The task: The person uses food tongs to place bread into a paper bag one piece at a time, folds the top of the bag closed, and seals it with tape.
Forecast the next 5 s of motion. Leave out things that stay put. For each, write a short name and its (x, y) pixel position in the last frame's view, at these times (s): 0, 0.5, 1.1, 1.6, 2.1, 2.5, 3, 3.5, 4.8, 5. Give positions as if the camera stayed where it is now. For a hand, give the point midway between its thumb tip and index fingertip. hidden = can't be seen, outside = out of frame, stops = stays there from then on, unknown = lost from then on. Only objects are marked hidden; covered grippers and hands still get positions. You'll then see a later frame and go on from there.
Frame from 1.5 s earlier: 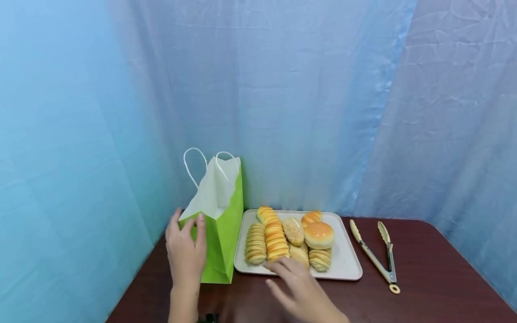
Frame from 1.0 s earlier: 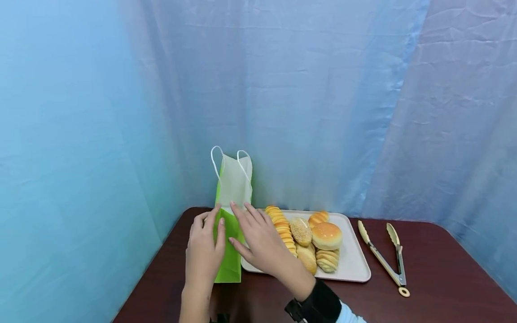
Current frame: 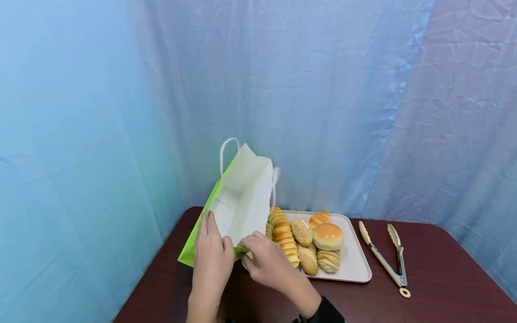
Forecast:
green paper bag: (232, 208) (231, 218) (235, 219) (239, 218) stops
metal tongs with cream tips: (388, 258) (388, 258) (388, 258) (388, 257) (388, 256) (392, 257) (384, 241) (360, 248) stops
left hand: (218, 223) (236, 228) (229, 224) stops
right hand: (238, 254) (249, 271) (254, 261) unknown

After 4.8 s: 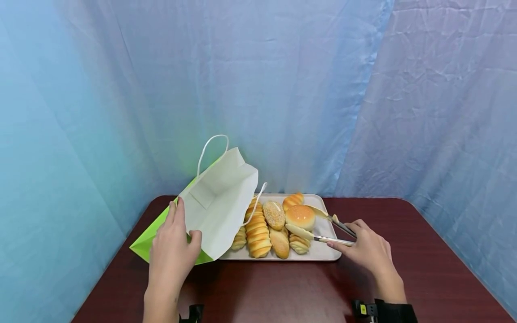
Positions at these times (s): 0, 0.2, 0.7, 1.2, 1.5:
metal tongs with cream tips: (327, 230) (327, 229) (339, 218) (341, 203) (325, 206)
round glossy bun: (300, 217) (300, 216) (309, 198) (307, 178) (287, 181)
right hand: (336, 235) (337, 234) (348, 224) (354, 215) (338, 218)

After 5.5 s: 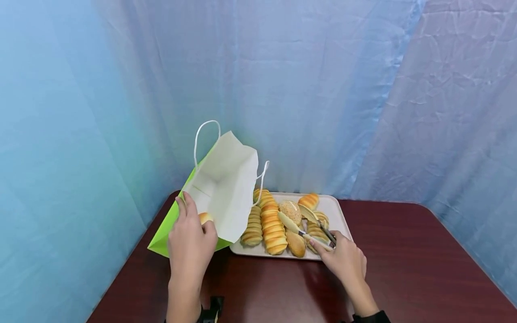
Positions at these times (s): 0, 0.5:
green paper bag: (211, 196) (221, 202)

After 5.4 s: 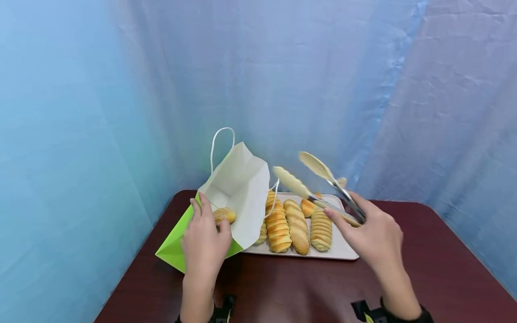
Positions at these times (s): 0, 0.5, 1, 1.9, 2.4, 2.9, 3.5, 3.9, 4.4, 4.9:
metal tongs with cream tips: (325, 191) (341, 244) (355, 242) (351, 239) (352, 232) (345, 218) (339, 199) (317, 191) (303, 195) (304, 195)
short ridged bread roll: (321, 230) (321, 230) (331, 227) (335, 223) (336, 212) (322, 194) (309, 171) (283, 165) (269, 171) (269, 171)
right hand: (334, 204) (351, 255) (362, 252) (360, 248) (361, 240) (359, 226) (355, 209) (334, 201) (319, 206) (319, 206)

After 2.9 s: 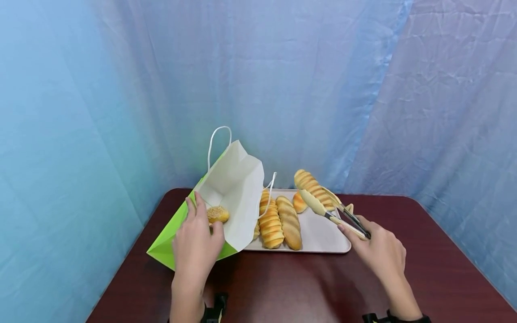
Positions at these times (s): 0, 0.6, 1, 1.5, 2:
metal tongs with cream tips: (336, 213) (331, 195) (309, 188) (296, 192) (296, 191)
short ridged bread roll: (314, 190) (302, 168) (276, 162) (262, 168) (262, 168)
right hand: (350, 220) (347, 204) (326, 197) (311, 202) (311, 202)

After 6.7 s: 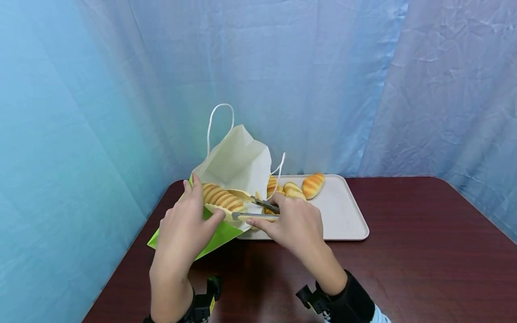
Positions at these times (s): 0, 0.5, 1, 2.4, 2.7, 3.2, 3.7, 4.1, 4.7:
green paper bag: (221, 192) (221, 192) (221, 192) (221, 192) (221, 192) (222, 193) (212, 193) stops
metal tongs with cream tips: (248, 208) (248, 210) (245, 213) (245, 216) (245, 215) (256, 194) (340, 161) (337, 183) (330, 195)
short ridged bread roll: (221, 199) (221, 204) (221, 209) (223, 211) (224, 211) (220, 214) stops
left hand: (206, 190) (207, 191) (207, 190) (209, 190) (208, 190) (205, 189) (185, 185) stops
right hand: (262, 215) (261, 217) (259, 220) (260, 224) (260, 224) (273, 204) (354, 171) (341, 196) (335, 206)

